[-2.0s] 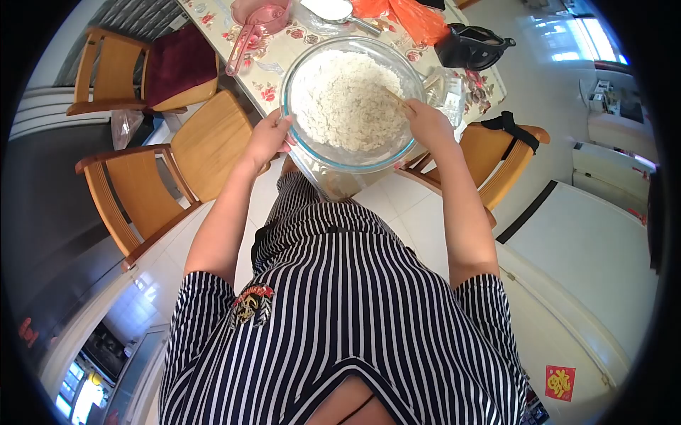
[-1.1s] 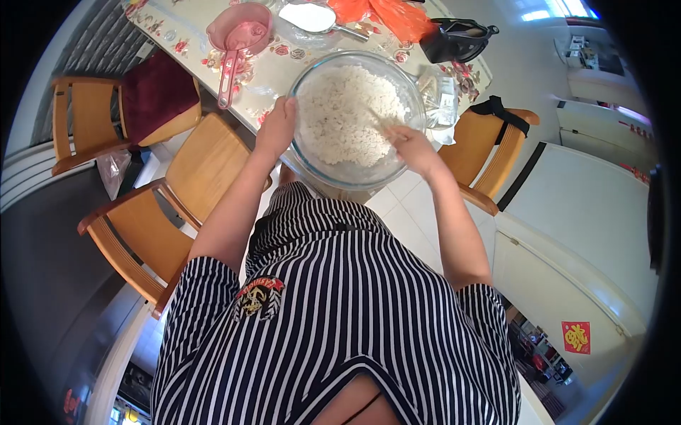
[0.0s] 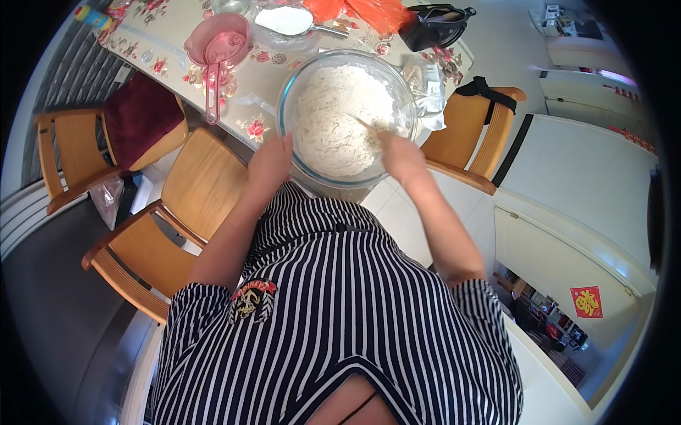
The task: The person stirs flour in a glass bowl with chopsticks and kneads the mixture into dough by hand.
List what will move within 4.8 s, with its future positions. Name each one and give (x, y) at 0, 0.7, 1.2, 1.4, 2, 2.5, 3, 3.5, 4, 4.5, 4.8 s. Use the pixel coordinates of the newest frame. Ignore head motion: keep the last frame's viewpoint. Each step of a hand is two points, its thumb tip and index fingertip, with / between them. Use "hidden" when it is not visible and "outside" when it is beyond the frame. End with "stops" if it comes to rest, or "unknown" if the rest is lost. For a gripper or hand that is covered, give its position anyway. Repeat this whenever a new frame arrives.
pair of wooden chopsticks: (366, 126) (356, 138) (376, 138) (371, 125) (371, 137) (352, 149) (431, 74) (381, 44) stops
left hand: (288, 135)/(281, 153) (344, 130)/(358, 141) (330, 100)/(346, 114) (341, 107)/(358, 124) (329, 101)/(340, 111) (341, 120)/(354, 129) (333, 107)/(320, 115) (317, 116)/(315, 109) (301, 114)/(311, 101) (295, 119)/(302, 111) (325, 123)/(318, 87)
right hand: (387, 147)/(379, 136) (357, 165)/(349, 178) (381, 173)/(379, 169) (379, 163)/(380, 138) (386, 167)/(392, 161) (361, 173)/(362, 182) (439, 109)/(435, 109) (375, 94)/(373, 83) (325, 115)/(322, 106) (296, 112)/(291, 107) (357, 97)/(364, 83)

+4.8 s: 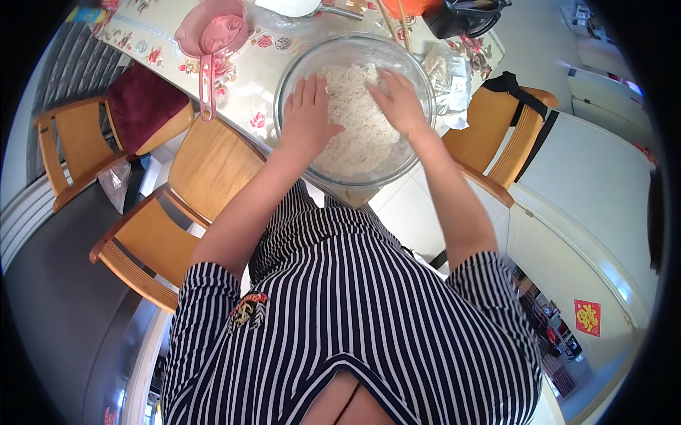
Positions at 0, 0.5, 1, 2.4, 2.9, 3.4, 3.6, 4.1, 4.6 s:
left hand: (333, 119)/(325, 79) (335, 118)/(346, 75) (336, 100)/(339, 81) (341, 153)/(352, 119) (333, 133)/(338, 104) (347, 147)/(356, 108) (347, 144)/(347, 108) (348, 118)/(343, 91) (337, 121)/(341, 112)
right hand: (370, 90)/(380, 73) (347, 116)/(360, 89) (361, 100)/(355, 83) (347, 133)/(358, 101) (363, 128)/(359, 101) (364, 132)/(367, 95) (351, 141)/(358, 109) (363, 115)/(368, 90) (362, 132)/(358, 117)

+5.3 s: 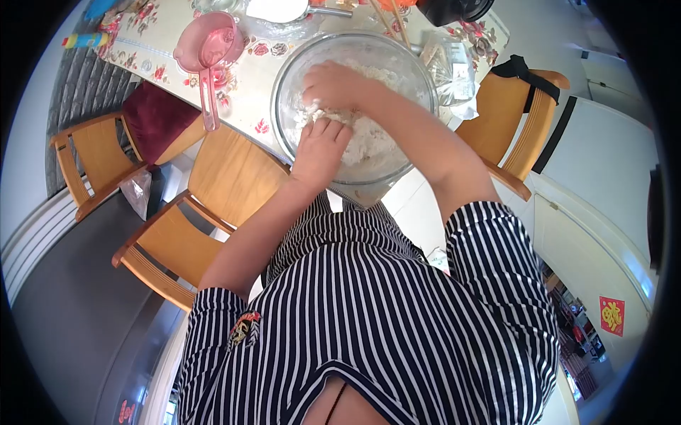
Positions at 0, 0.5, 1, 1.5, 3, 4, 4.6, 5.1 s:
white flour dough: (355, 122) (355, 120) (353, 112) (355, 111) (350, 104) (350, 104) (355, 112) (349, 109)
left hand: (337, 146)/(347, 131) (339, 84)/(328, 64) (341, 156)/(354, 108) (340, 123)/(352, 88) (330, 130)/(330, 116) (349, 144)/(345, 103) (345, 135)/(344, 109) (349, 121)/(339, 85)
right hand: (314, 99)/(316, 99) (379, 122)/(388, 103) (358, 162)/(378, 126) (369, 127)/(387, 116) (364, 129)/(371, 119) (348, 106)/(353, 105) (355, 75)/(361, 80) (346, 90)/(350, 90)

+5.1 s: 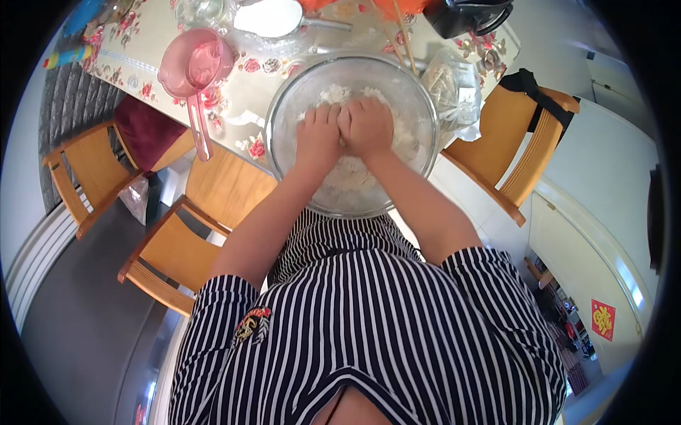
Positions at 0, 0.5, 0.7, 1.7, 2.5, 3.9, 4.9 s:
left hand: (346, 143)/(337, 106) (357, 182)/(348, 150) (352, 161)/(345, 137) (338, 136)/(334, 124) (342, 152)/(335, 135) (333, 131)/(303, 127) (338, 108)/(333, 78)
right hand: (344, 113)/(348, 112) (351, 123)/(355, 118) (345, 136)/(349, 134) (343, 112)/(348, 115) (346, 122)/(348, 124) (360, 183)/(365, 183) (329, 121)/(330, 123)

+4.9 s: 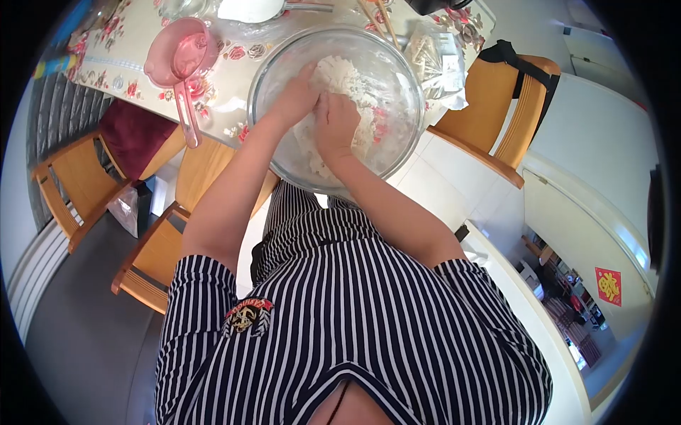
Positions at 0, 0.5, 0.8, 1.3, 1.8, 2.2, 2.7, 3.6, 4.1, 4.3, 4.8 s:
white flour dough: (339, 112) (330, 120) (349, 129) (335, 127) (335, 123) (332, 129) (332, 117) (333, 115) (331, 125) (332, 121) (331, 115)
left hand: (325, 84)/(318, 58) (319, 77)/(318, 64) (341, 123)/(352, 109) (335, 109)/(336, 79) (339, 111)/(331, 83) (328, 144)/(327, 110) (328, 108)/(321, 89) (326, 121)/(321, 93) (339, 142)/(327, 100) (333, 147)/(322, 112) (343, 133)/(318, 97)
right hand: (317, 96)/(318, 99) (331, 80)/(334, 84) (361, 60)/(353, 59) (339, 88)/(340, 78) (340, 71)/(343, 77) (334, 118)/(334, 121) (342, 75)/(342, 86) (331, 87)/(338, 92) (335, 100)/(338, 104) (336, 108)/(337, 110) (331, 77)/(337, 88)

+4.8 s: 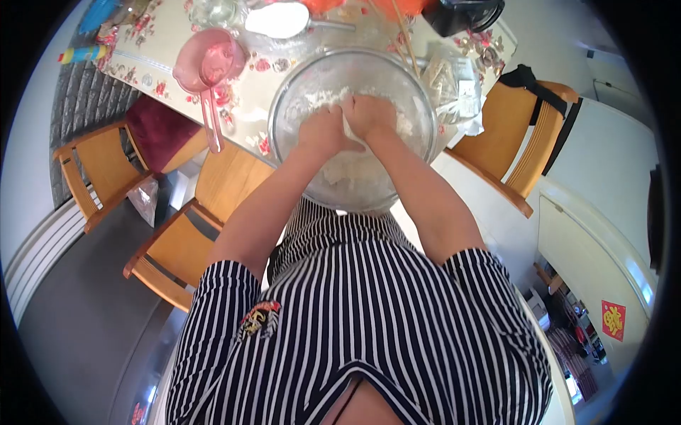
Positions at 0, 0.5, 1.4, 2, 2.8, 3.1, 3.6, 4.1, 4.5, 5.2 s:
white flour dough: (348, 133) (346, 138) (349, 123) (351, 119) (353, 124) (350, 125) (341, 145) (352, 122) (350, 122) (351, 129)
left hand: (359, 151)/(337, 115) (342, 125)/(330, 97) (342, 144)/(346, 120) (351, 139)/(338, 109) (345, 106)/(337, 100) (341, 109)/(339, 96) (335, 174)/(330, 125) (346, 120)/(341, 101) (354, 123)/(340, 97) (338, 139)/(334, 114)
right hand: (350, 97)/(356, 107) (349, 97)/(351, 91) (349, 126)/(359, 118) (369, 125)/(363, 100) (347, 100)/(341, 88) (353, 98)/(349, 89) (331, 122)/(332, 117) (355, 94)/(355, 84) (353, 81)/(357, 82) (343, 109)/(346, 107)

